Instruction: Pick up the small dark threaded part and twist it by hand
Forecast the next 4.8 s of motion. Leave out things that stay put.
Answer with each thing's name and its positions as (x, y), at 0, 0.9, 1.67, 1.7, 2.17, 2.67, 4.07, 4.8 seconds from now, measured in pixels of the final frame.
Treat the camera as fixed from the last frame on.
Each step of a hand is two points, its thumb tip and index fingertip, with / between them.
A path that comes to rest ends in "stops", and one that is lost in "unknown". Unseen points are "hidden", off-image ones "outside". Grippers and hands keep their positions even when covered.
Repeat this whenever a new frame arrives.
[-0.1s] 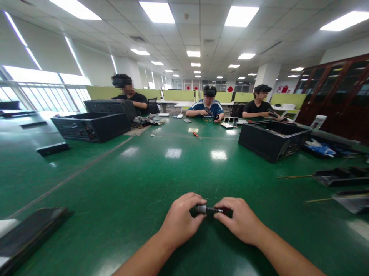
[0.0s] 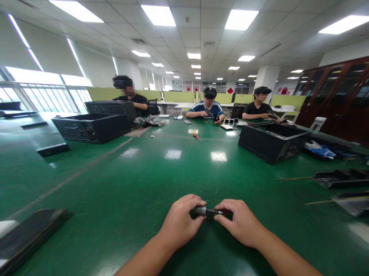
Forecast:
dark metal shaft with cylindrical head: (203, 211) (201, 207) (200, 206) (200, 205) (176, 180) (104, 195) (105, 202) (148, 200)
small dark coil spring: (223, 212) (223, 208) (225, 206) (225, 206) (241, 185) (236, 187) hidden hidden
left hand: (202, 216)/(207, 208) (200, 213)/(205, 205) (198, 211)/(203, 202) (198, 211)/(203, 202) (179, 185)/(177, 174) (111, 196)/(105, 182) unknown
right hand: (216, 217)/(214, 217) (217, 212)/(214, 213) (220, 211)/(216, 209) (220, 210)/(216, 209) (236, 184)/(233, 183) (231, 188)/(226, 184) (228, 215)/(217, 200) (227, 215)/(217, 202)

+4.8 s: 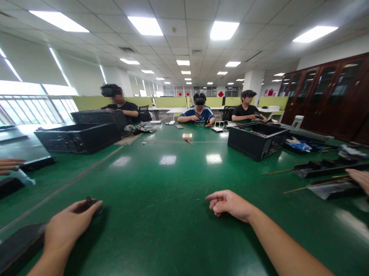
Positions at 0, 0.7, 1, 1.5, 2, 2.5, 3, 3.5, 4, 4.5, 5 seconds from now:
dark metal shaft with cylindrical head: (137, 204) (179, 197) (187, 209) (189, 216) (192, 216) (192, 215) (192, 214) (191, 213) (190, 213) (190, 213) (189, 210)
small dark coil spring: hidden (181, 194) (197, 208) (203, 216) (205, 216) (206, 215) (206, 214) (207, 213) (210, 211) (211, 211) (214, 208)
right hand: (214, 212)/(206, 201) (210, 210)/(206, 186) (204, 222)/(200, 198) (202, 224)/(198, 219) (204, 220)/(202, 219) (205, 219)/(202, 219) (206, 218)/(204, 218) (206, 218)/(204, 218) (207, 216)/(205, 217) (210, 216)/(207, 215) (211, 213)/(208, 212)

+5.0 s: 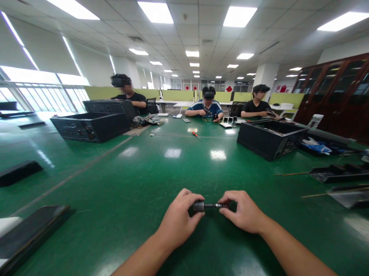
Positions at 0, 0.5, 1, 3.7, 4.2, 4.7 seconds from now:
dark metal shaft with cylindrical head: (201, 206) (175, 183) (104, 189) (103, 188) (202, 196) (199, 208)
small dark coil spring: (225, 205) (228, 204) (225, 204) (100, 185) (207, 195) (210, 210)
left hand: (199, 213)/(205, 203) (178, 187)/(177, 176) (111, 188)/(101, 181) (116, 184)/(106, 185) (203, 202)/(204, 185) (200, 216)/(206, 198)
right hand: (222, 210)/(219, 209) (226, 208)/(224, 207) (223, 210)/(220, 208) (217, 208)/(210, 200) (215, 211)/(213, 183) (212, 220)/(209, 211)

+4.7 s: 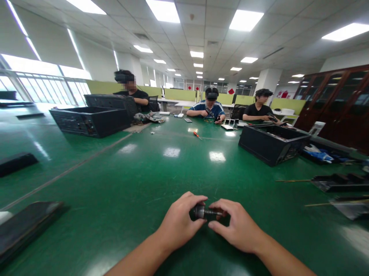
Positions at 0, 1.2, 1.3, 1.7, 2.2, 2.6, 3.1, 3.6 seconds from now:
small dark coil spring: (211, 214) (215, 215) (215, 214) (215, 213) (216, 213) (217, 211) (218, 210) (221, 208)
left hand: (200, 220)/(208, 201) (204, 220)/(208, 206) (204, 219)/(208, 207) (204, 217)/(207, 206) (202, 215)/(206, 205) (202, 215)/(205, 205) (200, 214)/(204, 203) (199, 212)/(202, 201)
right hand: (213, 225)/(210, 215) (214, 219)/(212, 218) (214, 219)/(212, 218) (215, 218)/(213, 218) (216, 217)/(214, 217) (217, 217)/(216, 216) (217, 215)/(215, 214) (218, 212)/(216, 213)

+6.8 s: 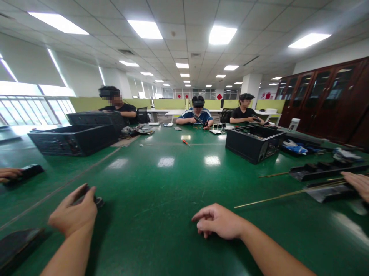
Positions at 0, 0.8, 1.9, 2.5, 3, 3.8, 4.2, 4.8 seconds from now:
dark metal shaft with cylindrical head: (99, 202) hidden (191, 223) (189, 221) (189, 220) (187, 217) stops
small dark coil spring: (84, 196) hidden (201, 221) (201, 219) (201, 218) (204, 216) (204, 214) (205, 213)
right hand: (197, 230)/(191, 224) (198, 231)/(191, 224) (197, 229)/(200, 229) (200, 225)/(198, 225) (200, 225)/(197, 223) (202, 222)/(199, 221) (202, 221)/(200, 221) (204, 220)/(201, 218)

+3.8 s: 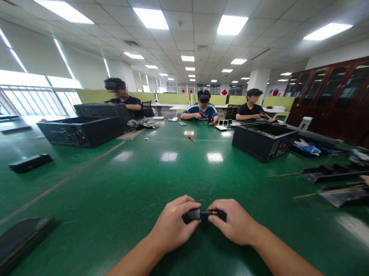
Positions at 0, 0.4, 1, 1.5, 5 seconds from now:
dark metal shaft with cylindrical head: (195, 214) (195, 213) (194, 212) (193, 212) (131, 207)
small dark coil spring: (212, 213) (213, 212) (214, 210) (217, 209) (129, 198)
left hand: (196, 220)/(202, 209) (195, 219)/(201, 208) (194, 217)/(200, 207) (193, 216)/(199, 206) (141, 210)/(137, 203)
right hand: (210, 219)/(208, 218) (211, 218)/(208, 218) (213, 217)/(210, 215) (214, 214)/(212, 214) (208, 223)/(201, 214)

